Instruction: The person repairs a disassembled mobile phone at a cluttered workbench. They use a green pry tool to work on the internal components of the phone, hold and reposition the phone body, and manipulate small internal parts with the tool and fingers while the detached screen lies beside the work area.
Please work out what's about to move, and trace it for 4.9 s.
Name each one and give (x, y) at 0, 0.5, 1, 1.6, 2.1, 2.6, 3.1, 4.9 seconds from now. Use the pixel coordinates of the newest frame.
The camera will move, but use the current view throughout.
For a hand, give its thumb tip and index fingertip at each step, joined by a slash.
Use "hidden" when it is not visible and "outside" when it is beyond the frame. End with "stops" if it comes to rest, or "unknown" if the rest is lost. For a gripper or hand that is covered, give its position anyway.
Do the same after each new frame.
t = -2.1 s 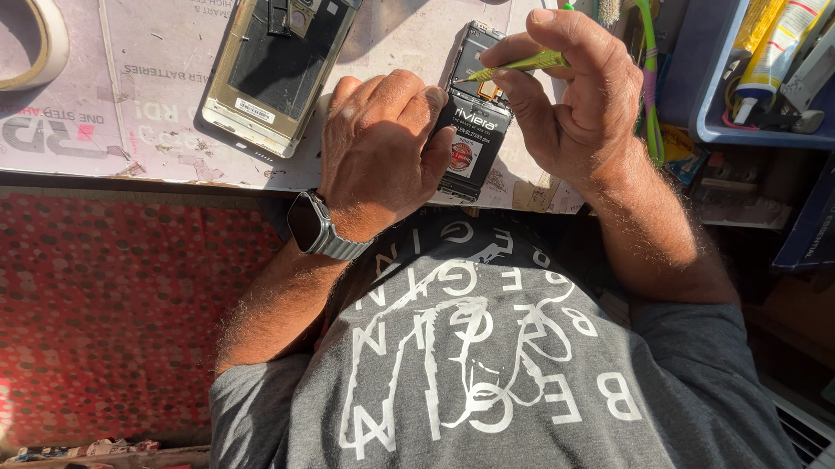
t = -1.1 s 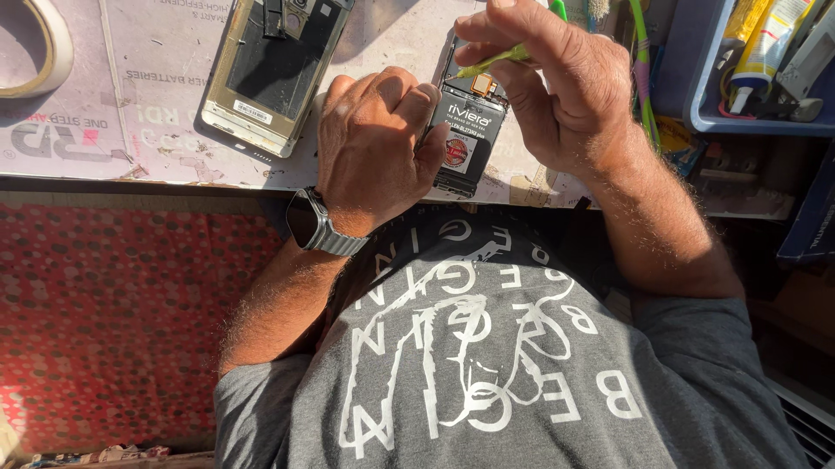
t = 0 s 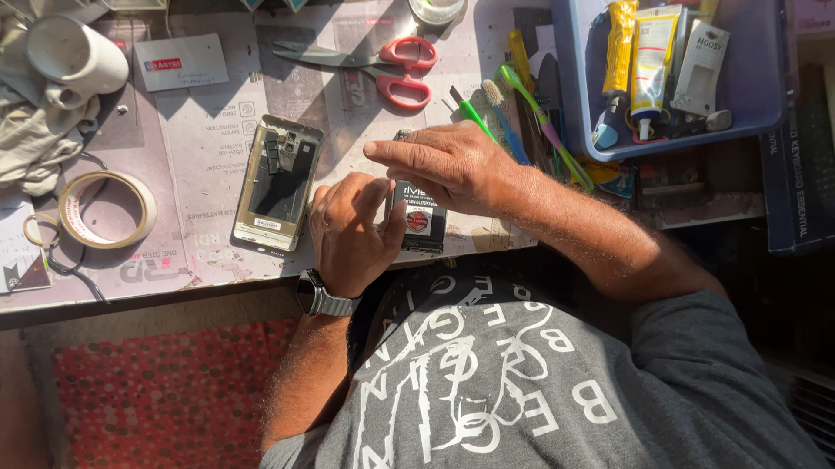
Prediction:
opened phone body with black battery: (420, 202) (419, 206) (417, 207) (408, 205) (410, 204) (410, 204) (411, 203) (391, 226)
left hand: (402, 202)/(389, 185) (402, 206)/(389, 187) (399, 206)/(385, 190) (395, 204)/(380, 187) (396, 204)/(380, 186) (395, 204)/(381, 187) (396, 204)/(382, 186) (379, 210)/(375, 210)

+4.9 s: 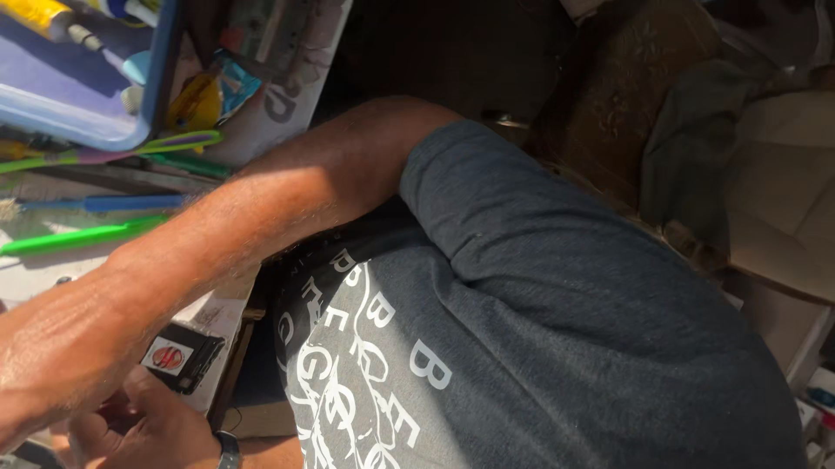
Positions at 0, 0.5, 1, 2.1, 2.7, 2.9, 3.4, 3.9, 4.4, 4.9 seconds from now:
opened phone body with black battery: (163, 352) (175, 353) (187, 354) (167, 330) (167, 336) (170, 334) (176, 323) (180, 326) (198, 337) (173, 335)

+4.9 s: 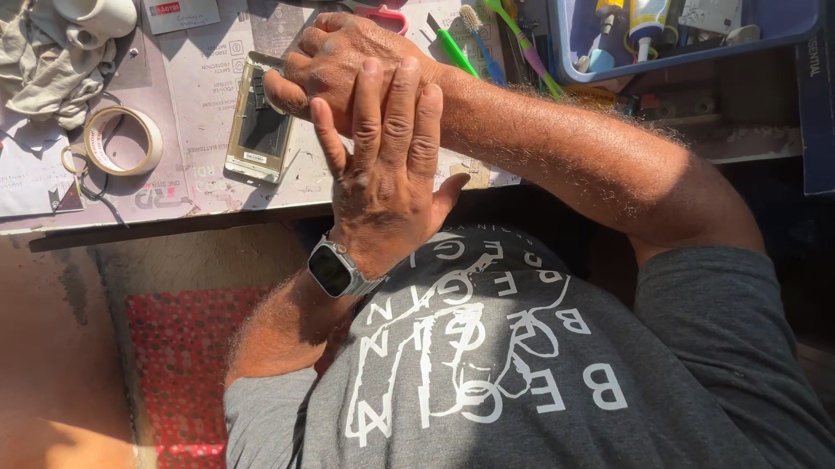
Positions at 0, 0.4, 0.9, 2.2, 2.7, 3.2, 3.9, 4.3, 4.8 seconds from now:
green precision screwdriver: hidden hidden (283, 67) (309, 29) (320, 27) (336, 11) (266, 52) (203, 62) (183, 84)
gold phone back cover: (264, 120) (264, 120) (264, 120) (264, 120) (264, 120) (264, 120) (264, 120) (254, 103) (240, 108)
left hand: (460, 171)/(428, 100) (497, 172)/(522, 109) (476, 145)/(502, 76) (370, 134)/(354, 160) (375, 128)/(362, 157) (353, 134)/(338, 158) (264, 150)/(244, 166) (269, 149)/(174, 120) (252, 146)/(139, 133)
right hand: (300, 103)/(279, 68) (290, 107)/(284, 83) (315, 68)/(287, 51) (320, 54)/(313, 27) (331, 53)/(323, 22) (336, 42)/(319, 11) (270, 47)/(265, 36) (207, 56)/(200, 39) (188, 71)/(180, 60)

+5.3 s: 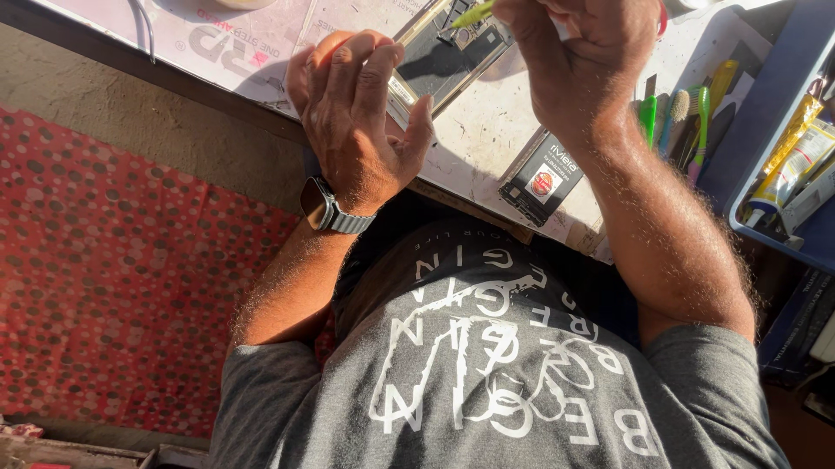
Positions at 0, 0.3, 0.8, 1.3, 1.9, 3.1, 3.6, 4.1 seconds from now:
green precision screwdriver: (478, 13) (594, 68) (629, 133) (645, 147) (638, 152) (674, 164) (699, 152) (739, 158)
opened phone body with black battery: (551, 169) (551, 169) (551, 169) (551, 169) (551, 169) (564, 165) (561, 155) (560, 152)
left hand: (424, 96)/(394, 43) (479, 111)/(462, 97) (546, 145)/(533, 133) (550, 156)/(547, 150) (561, 160)/(548, 156) (580, 188)/(578, 131) (571, 191)/(597, 138) (586, 196)/(592, 146)
right hand: (518, 10)/outside (613, 63)/(668, 21) (644, 131)/(694, 108) (662, 143)/(715, 121) (645, 147)/(693, 132) (675, 167)/(756, 145) (713, 162)/(792, 146) (742, 159)/(750, 153)

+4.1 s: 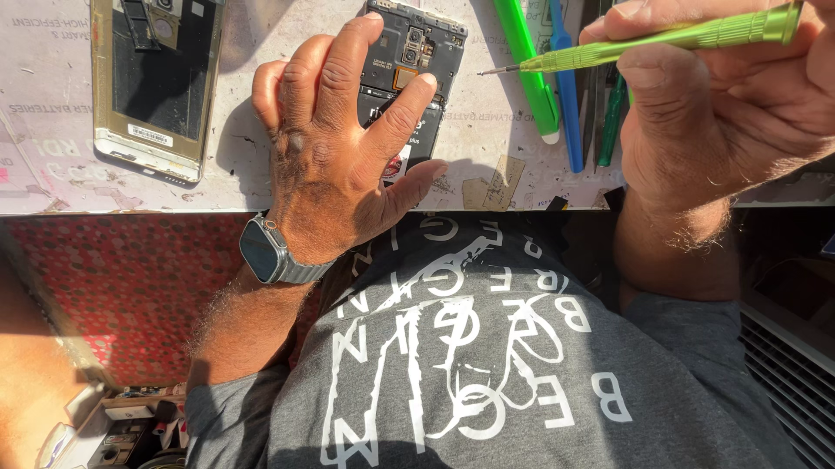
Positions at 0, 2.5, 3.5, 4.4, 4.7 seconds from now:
green precision screwdriver: (639, 47) hidden (235, 100) (271, 126) (271, 126)
opened phone body with black battery: (407, 98) (351, 129) (121, 214) (265, 209) (271, 225)
left hand: (450, 165)/(429, 82) (371, 155)/(316, 106) (89, 252)/(24, 226) (246, 274)/(175, 219) (239, 272)/(207, 241)

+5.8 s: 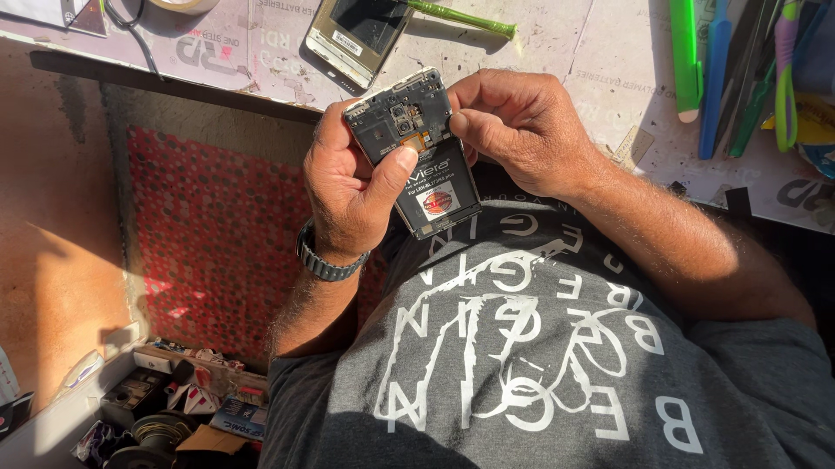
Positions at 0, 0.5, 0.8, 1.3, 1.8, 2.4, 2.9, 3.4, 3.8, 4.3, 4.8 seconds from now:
opened phone body with black battery: (415, 154) (413, 167) (411, 168) (411, 176) (414, 174) (419, 172) (418, 172) (421, 173) (422, 171) (422, 176) (412, 217)
left hand: (405, 151)/(388, 111) (391, 161)/(383, 117) (391, 163)/(381, 125) (395, 182)/(376, 145) (395, 172)/(377, 139) (367, 164)/(380, 139) (363, 163)/(379, 143) (364, 160)/(379, 141) (363, 158)/(382, 142) (365, 163)/(380, 143) (368, 189)/(357, 147)
right hand: (461, 124)/(441, 119) (459, 182)/(428, 141) (459, 175)/(426, 141) (459, 159)/(427, 138) (463, 150)/(432, 138) (450, 174)/(435, 147) (439, 180)/(430, 151) (464, 162)/(430, 142) (472, 157)/(434, 142) (468, 151)/(431, 142) (431, 197)/(402, 181)

